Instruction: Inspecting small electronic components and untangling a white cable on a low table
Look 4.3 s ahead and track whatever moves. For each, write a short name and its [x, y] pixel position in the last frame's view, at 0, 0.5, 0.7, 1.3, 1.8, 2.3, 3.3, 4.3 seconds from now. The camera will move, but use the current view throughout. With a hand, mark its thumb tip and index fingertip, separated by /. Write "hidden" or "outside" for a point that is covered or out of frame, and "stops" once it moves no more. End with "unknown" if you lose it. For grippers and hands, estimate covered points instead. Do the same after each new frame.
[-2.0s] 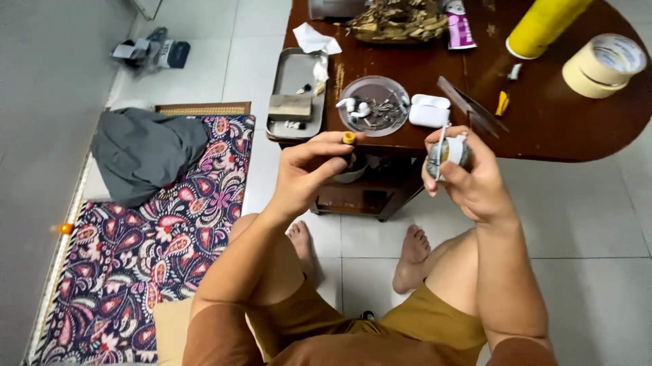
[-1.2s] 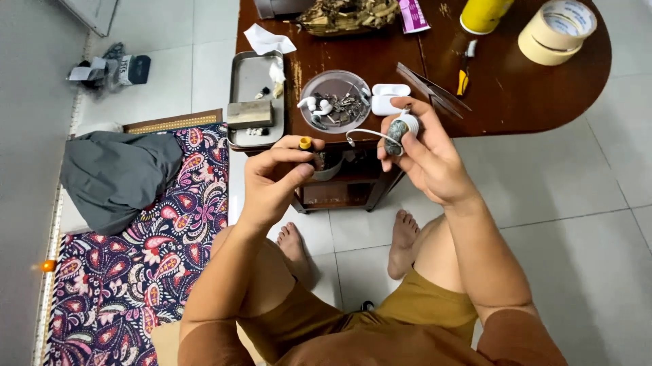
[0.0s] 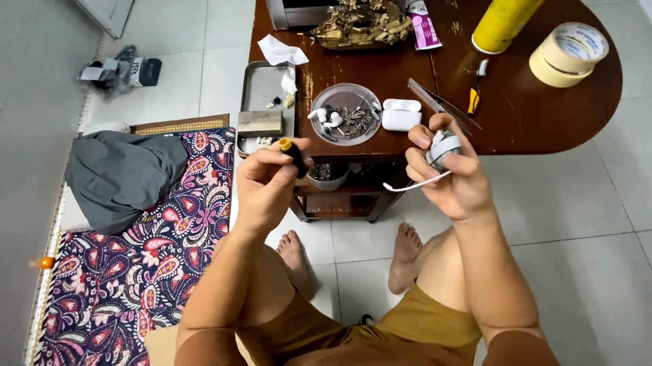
black thread spool with yellow core: [293, 157] [306, 162] [310, 166] [318, 170] [313, 165] [313, 162] [306, 171] [301, 167]
gray stone wrapped in white cable: [443, 150] [458, 144] [455, 142] [458, 146] [451, 149] [444, 153] [428, 163] [420, 160]
left hand: [294, 170]/[288, 164] [302, 174]/[305, 161] [303, 173]/[301, 169] [305, 164]/[327, 141] [316, 183]/[320, 162] [309, 172]/[312, 164] [310, 191]/[304, 180] [297, 172]/[297, 140]
right hand: [449, 159]/[440, 129] [485, 139]/[453, 124] [483, 131]/[449, 121] [482, 125]/[449, 128] [475, 127]/[441, 134] [441, 158]/[435, 141] [426, 166]/[413, 136] [431, 151]/[413, 135]

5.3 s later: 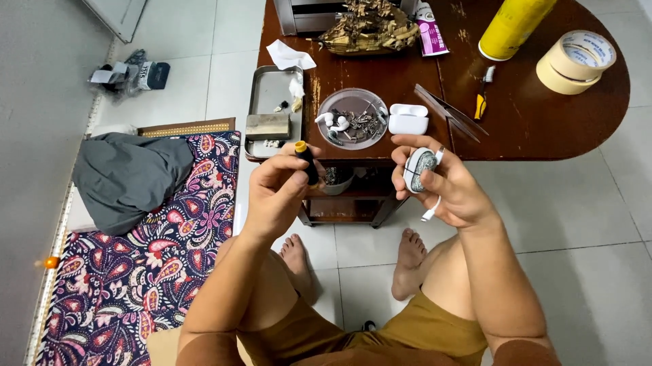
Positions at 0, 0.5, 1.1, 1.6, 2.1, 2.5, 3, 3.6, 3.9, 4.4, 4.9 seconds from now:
black thread spool with yellow core: [307, 163] [306, 162] [310, 161] [316, 163] [317, 162] [322, 163] [317, 162] [310, 160] [311, 159] [315, 167] [307, 161]
gray stone wrapped in white cable: [420, 170] [415, 173] [415, 174] [416, 172] [416, 173] [417, 166] [418, 161] [420, 167] [429, 161] [441, 168] [434, 161]
left hand: [304, 175]/[304, 167] [305, 172]/[306, 168] [311, 173]/[309, 167] [313, 175]/[321, 158] [315, 174]/[319, 161] [315, 177]/[331, 164] [313, 175]/[317, 155] [305, 167]/[314, 139] [300, 167]/[303, 143] [308, 181]/[316, 167] [307, 169]/[292, 141]
right hand: [422, 172]/[397, 140] [420, 176]/[392, 137] [422, 182]/[399, 140] [420, 179]/[401, 145] [423, 179]/[404, 149] [431, 161]/[401, 144] [421, 164]/[397, 145] [435, 164]/[398, 143] [450, 157]/[407, 135] [485, 192]/[431, 159] [430, 164]/[423, 147]

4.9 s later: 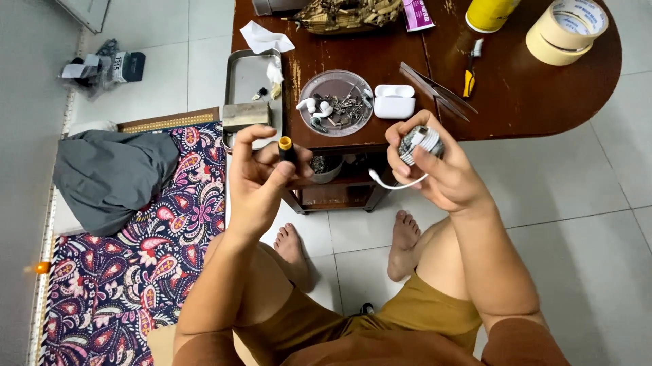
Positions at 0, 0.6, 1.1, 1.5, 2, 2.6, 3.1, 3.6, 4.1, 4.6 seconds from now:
black thread spool with yellow core: [287, 154] [297, 159] [308, 170] [307, 167] [300, 171] [305, 173] [300, 181] [293, 178] [292, 163] [287, 162]
gray stone wrapped in white cable: [420, 145] [425, 132] [430, 133] [426, 136] [417, 146] [416, 147] [410, 152] [411, 140] [422, 135] [420, 137]
left hand: [288, 162]/[270, 133] [284, 163]/[279, 132] [299, 180]/[310, 173] [295, 168]/[310, 139] [304, 178]/[306, 150] [300, 172]/[302, 140] [287, 169]/[291, 159] [290, 177]/[287, 167] [285, 156]/[289, 151] [289, 166]/[284, 152]
right hand: [415, 149]/[407, 131] [447, 118]/[418, 106] [425, 137]/[421, 112] [421, 139]/[422, 117] [413, 151]/[414, 127] [416, 152]/[405, 127] [417, 147]/[397, 127] [425, 128]/[396, 119] [428, 128]/[408, 110] [431, 126]/[405, 102]

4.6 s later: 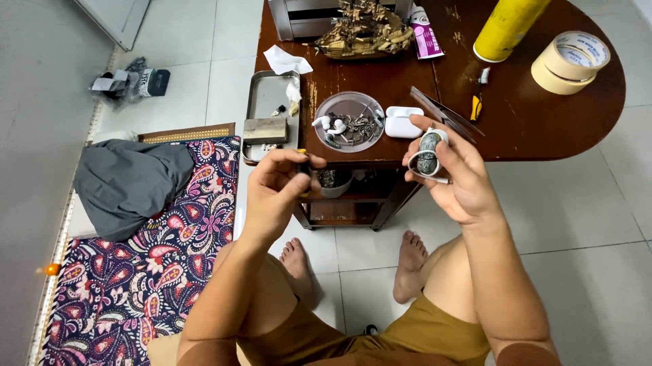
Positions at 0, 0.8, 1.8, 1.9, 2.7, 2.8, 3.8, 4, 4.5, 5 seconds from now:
left hand: [306, 174]/[301, 160] [303, 168]/[321, 149] [297, 166]/[310, 157] [306, 175]/[309, 161] [314, 187]/[316, 171] [313, 188]/[315, 174] [312, 191]/[310, 175] [315, 190]/[313, 176] [318, 191]/[315, 170] [316, 183]/[308, 156]
right hand: [442, 142]/[416, 119] [442, 156]/[411, 119] [434, 156]/[410, 129] [438, 156]/[412, 130] [445, 155]/[409, 125] [444, 153]/[408, 125] [419, 161]/[423, 135] [418, 163]/[423, 136] [411, 168]/[416, 142] [410, 169]/[414, 137]

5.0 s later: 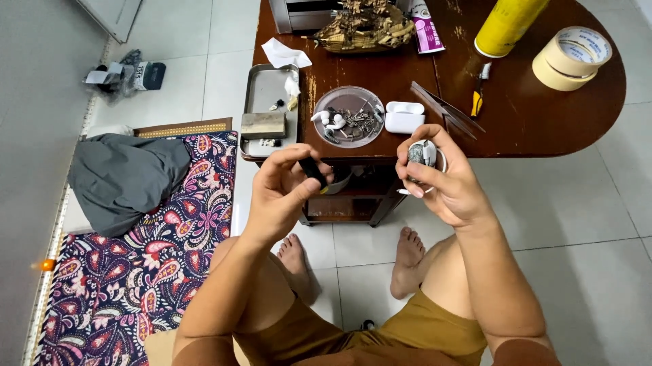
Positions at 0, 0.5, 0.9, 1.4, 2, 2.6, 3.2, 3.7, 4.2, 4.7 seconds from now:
black thread spool with yellow core: [312, 171] [312, 164] [302, 152] [291, 153] [293, 161] [295, 159] [302, 155] [302, 151] [324, 169] [330, 170]
gray stone wrapped in white cable: [422, 159] [415, 159] [407, 155] [398, 147] [397, 151] [396, 153] [399, 151] [412, 162] [415, 155] [412, 155]
left hand: [316, 180]/[308, 152] [306, 172]/[310, 156] [302, 160]/[299, 132] [292, 161]/[275, 133] [294, 171]/[280, 155] [299, 171]/[288, 158] [303, 161]/[301, 129] [318, 159]/[305, 129] [322, 175]/[329, 161] [327, 184]/[336, 175]
right hand: [411, 166]/[415, 133] [403, 167]/[408, 138] [393, 166]/[400, 135] [386, 151]/[397, 111] [394, 151]/[391, 126] [386, 164]/[381, 127] [389, 162]/[384, 126] [408, 180]/[394, 139] [416, 158]/[407, 132] [412, 159]/[403, 136]

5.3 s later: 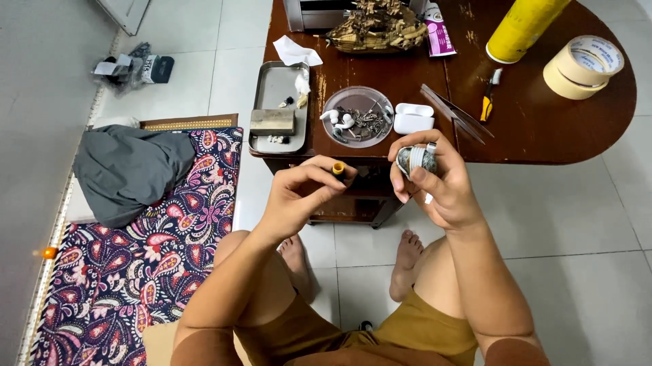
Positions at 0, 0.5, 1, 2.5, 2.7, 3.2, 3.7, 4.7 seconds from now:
black thread spool with yellow core: [340, 175] [352, 195] [350, 185] [323, 166] [321, 161] [318, 164] [320, 165] [321, 174]
gray stone wrapped in white cable: [417, 163] [409, 163] [409, 165] [422, 181] [418, 172] [411, 169] [419, 166] [414, 177]
left hand: [343, 191]/[345, 188] [355, 220]/[358, 202] [349, 204]/[356, 203] [323, 179]/[313, 172] [321, 173]/[313, 166] [314, 168]/[321, 139] [322, 182]/[316, 178] [323, 192]/[319, 186]
right hand: [416, 167]/[406, 142] [418, 158]/[395, 142] [424, 152]/[395, 143] [445, 207]/[409, 174] [412, 190]/[402, 162] [437, 158]/[397, 152] [431, 166]/[415, 148] [398, 192]/[410, 164]

